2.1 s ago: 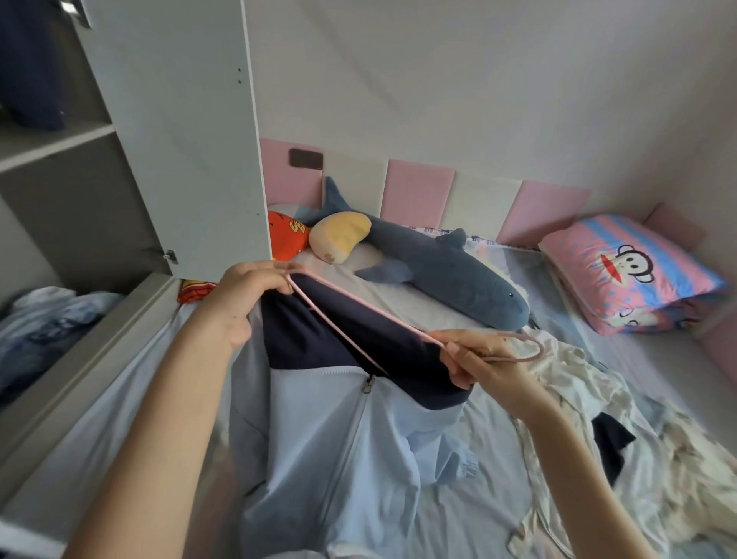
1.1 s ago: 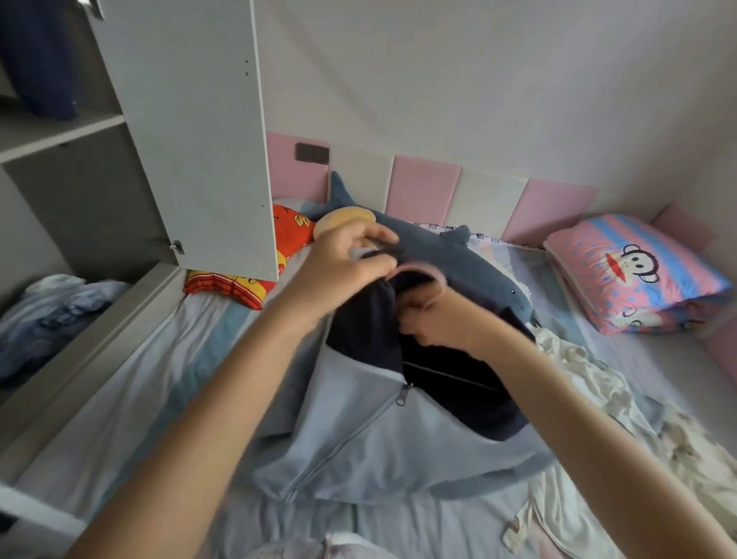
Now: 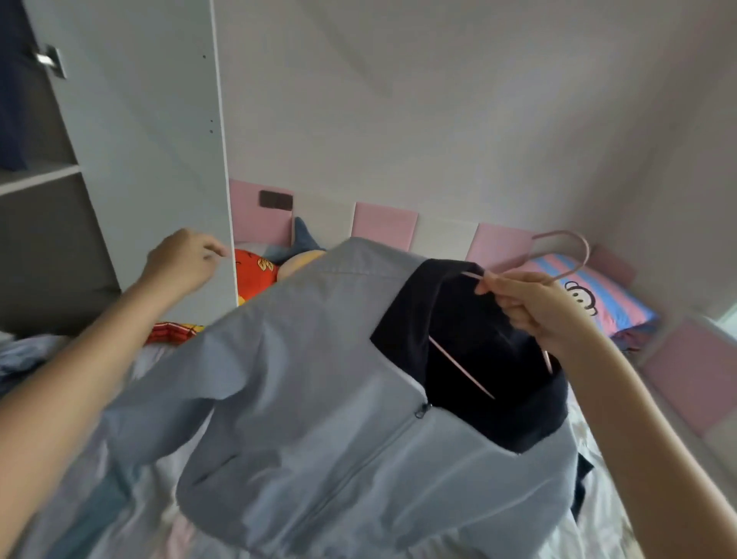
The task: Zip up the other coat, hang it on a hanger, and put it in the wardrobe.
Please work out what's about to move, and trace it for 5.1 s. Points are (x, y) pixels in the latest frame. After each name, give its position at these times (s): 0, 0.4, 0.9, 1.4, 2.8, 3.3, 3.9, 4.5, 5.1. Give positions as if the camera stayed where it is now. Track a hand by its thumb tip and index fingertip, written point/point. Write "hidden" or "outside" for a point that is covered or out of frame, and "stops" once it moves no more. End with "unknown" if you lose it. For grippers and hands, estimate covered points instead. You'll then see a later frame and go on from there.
light blue jacket with navy collar: (368, 438) (382, 448) (371, 446) (365, 464) (371, 425) (301, 385) (224, 218) (129, 150) outside
pink wire hanger: (536, 288) (437, 275) (431, 298) (412, 291) (439, 257) (403, 217) (201, 20) outside outside
left hand: (214, 251)/(222, 257) (348, 282)/(346, 291) (335, 253)/(324, 256) (438, 365)/(395, 381) (261, 299)/(251, 293) (187, 211)/(187, 217) (155, 45)/(156, 44) outside outside
right hand: (484, 274)/(479, 290) (395, 278)/(389, 295) (399, 283)/(401, 290) (392, 273)/(396, 278) (400, 265)/(395, 263) (366, 225)/(357, 241) (177, 35)/(174, 10) (174, 43)/(172, 38) outside

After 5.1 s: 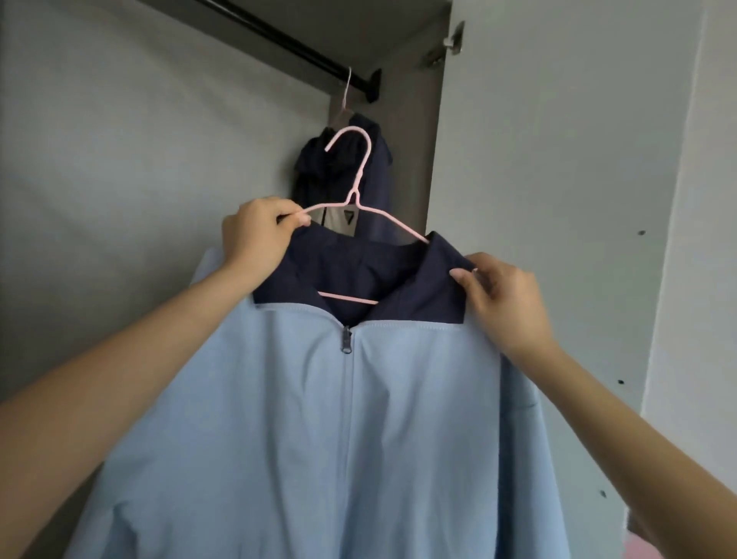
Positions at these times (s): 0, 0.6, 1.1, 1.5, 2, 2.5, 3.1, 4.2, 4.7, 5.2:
light blue jacket with navy collar: (343, 421) (299, 262) (296, 220) (317, 233) (331, 261) (327, 257) (320, 257) (309, 326) stops
pink wire hanger: (354, 202) (290, 125) (299, 70) (316, 98) (322, 110) (322, 110) (322, 110) hidden hidden hidden
left hand: (302, 211)/(307, 216) (254, 138)/(255, 127) (276, 135)/(281, 126) (284, 159)/(289, 151) (327, 251)/(326, 224) (281, 262)/(264, 242) (229, 191)/(223, 195) (261, 486)/(244, 463) (260, 508)/(248, 472) outside
right hand: (458, 271)/(458, 285) (354, 135)/(358, 131) (346, 69)/(356, 67) (361, 100)/(359, 96) (331, 236)/(328, 204) (383, 271)/(363, 248) (375, 261)/(360, 231) (256, 492)/(258, 472) (260, 508)/(256, 471) outside

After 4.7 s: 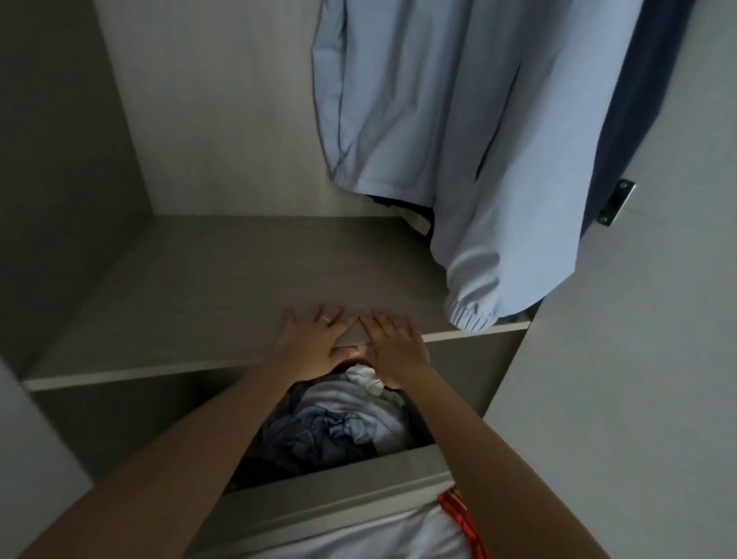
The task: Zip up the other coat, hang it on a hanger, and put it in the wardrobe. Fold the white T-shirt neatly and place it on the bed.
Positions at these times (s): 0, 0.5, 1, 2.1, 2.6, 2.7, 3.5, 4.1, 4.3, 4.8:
left hand: (365, 348)/(356, 308) outside unknown
right hand: (366, 344)/(364, 309) outside unknown

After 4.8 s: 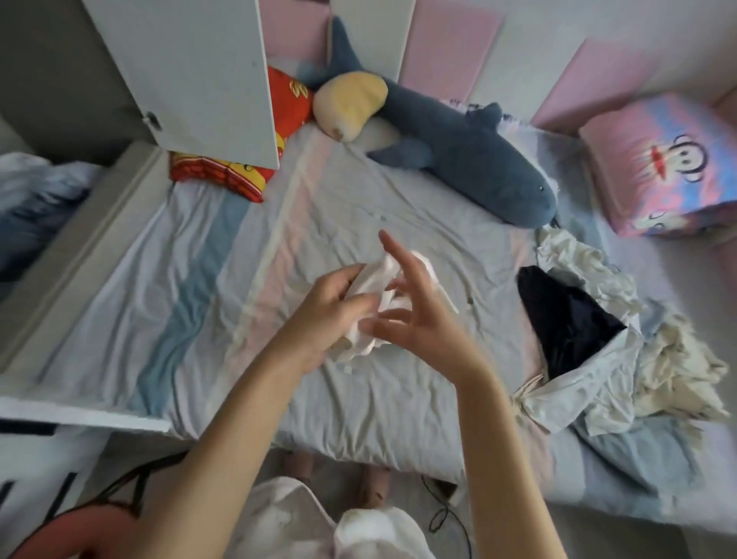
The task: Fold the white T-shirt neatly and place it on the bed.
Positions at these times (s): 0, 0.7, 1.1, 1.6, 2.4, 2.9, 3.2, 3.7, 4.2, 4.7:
white printed T-shirt: (380, 294) (414, 314) (432, 290) (473, 278) (442, 308) (437, 265) (451, 235) (420, 370) (430, 299) (517, 107)
left hand: (380, 301)/(399, 281) (418, 280)/(422, 264) (428, 251)/(413, 223) (358, 266)/(364, 267) (327, 264)/(328, 265) (311, 169)/(320, 169) (349, 110)/(352, 104) (292, 351)/(305, 357) (349, 163)/(356, 161) (372, 17)/(386, 31)
right hand: (363, 327)/(384, 238) (503, 197)/(500, 216) (615, 135)/(612, 123) (691, 169)/(675, 158) (644, 203)/(634, 210) (674, 198)/(665, 188) (727, 188)/(712, 173) (529, 441)/(517, 422) (600, 250)/(603, 240) (712, 143)/(725, 144)

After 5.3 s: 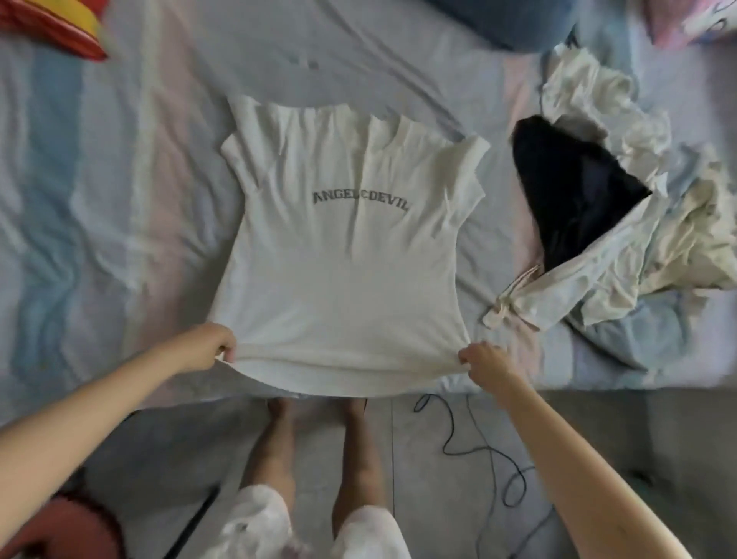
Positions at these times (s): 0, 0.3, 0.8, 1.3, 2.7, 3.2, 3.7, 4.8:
white printed T-shirt: (351, 254) (347, 252) (344, 274) (338, 287) (346, 288) (340, 272) (320, 273) (348, 260)
left hand: (201, 350)/(228, 363) (230, 385)/(236, 387) (259, 396)/(277, 381) (255, 400)/(271, 397) (300, 361)/(303, 345) (232, 349)/(213, 336) (219, 360)/(208, 355) (342, 221)/(344, 187)
right hand: (478, 356)/(457, 352) (446, 393)/(439, 385) (365, 402)/(352, 380) (367, 400)/(358, 400) (367, 353)/(382, 330) (343, 361)/(369, 329) (325, 359)/(326, 313) (365, 236)/(359, 211)

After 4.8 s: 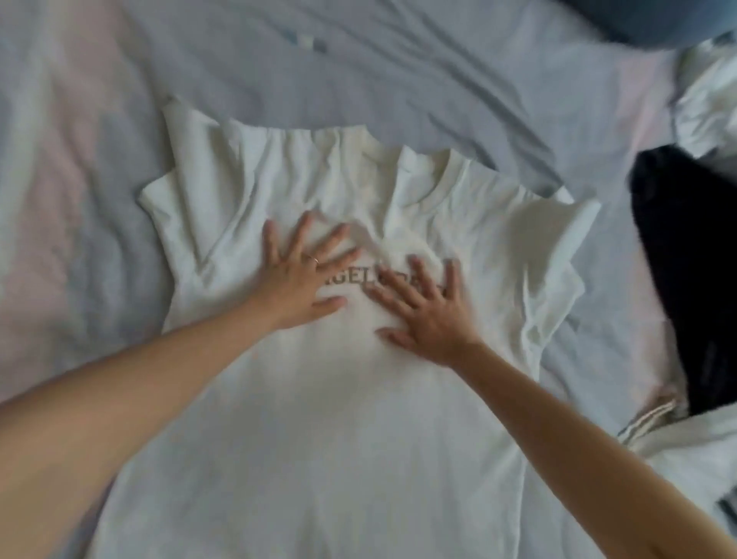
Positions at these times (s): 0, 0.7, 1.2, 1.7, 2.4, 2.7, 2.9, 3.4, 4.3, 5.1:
white printed T-shirt: (351, 369) (370, 305) (353, 328) (391, 337) (377, 323) (361, 326) (364, 322) (365, 320) (357, 335) (357, 332)
left hand: (346, 300)/(355, 245) (308, 124)/(304, 127) (429, 266)/(424, 224) (425, 259)/(426, 214) (462, 279)/(438, 255) (484, 278)/(434, 247) (477, 240)/(428, 197) (437, 239)/(438, 198) (452, 294)/(452, 274) (464, 217)/(425, 191)
right hand: (384, 328)/(376, 283) (523, 176)/(530, 185) (589, 249)/(584, 255) (635, 314)/(641, 319) (553, 244)/(547, 195) (524, 226)/(515, 206) (537, 217)/(520, 202) (531, 203)/(532, 181) (479, 218)/(493, 180) (486, 220)/(514, 189)

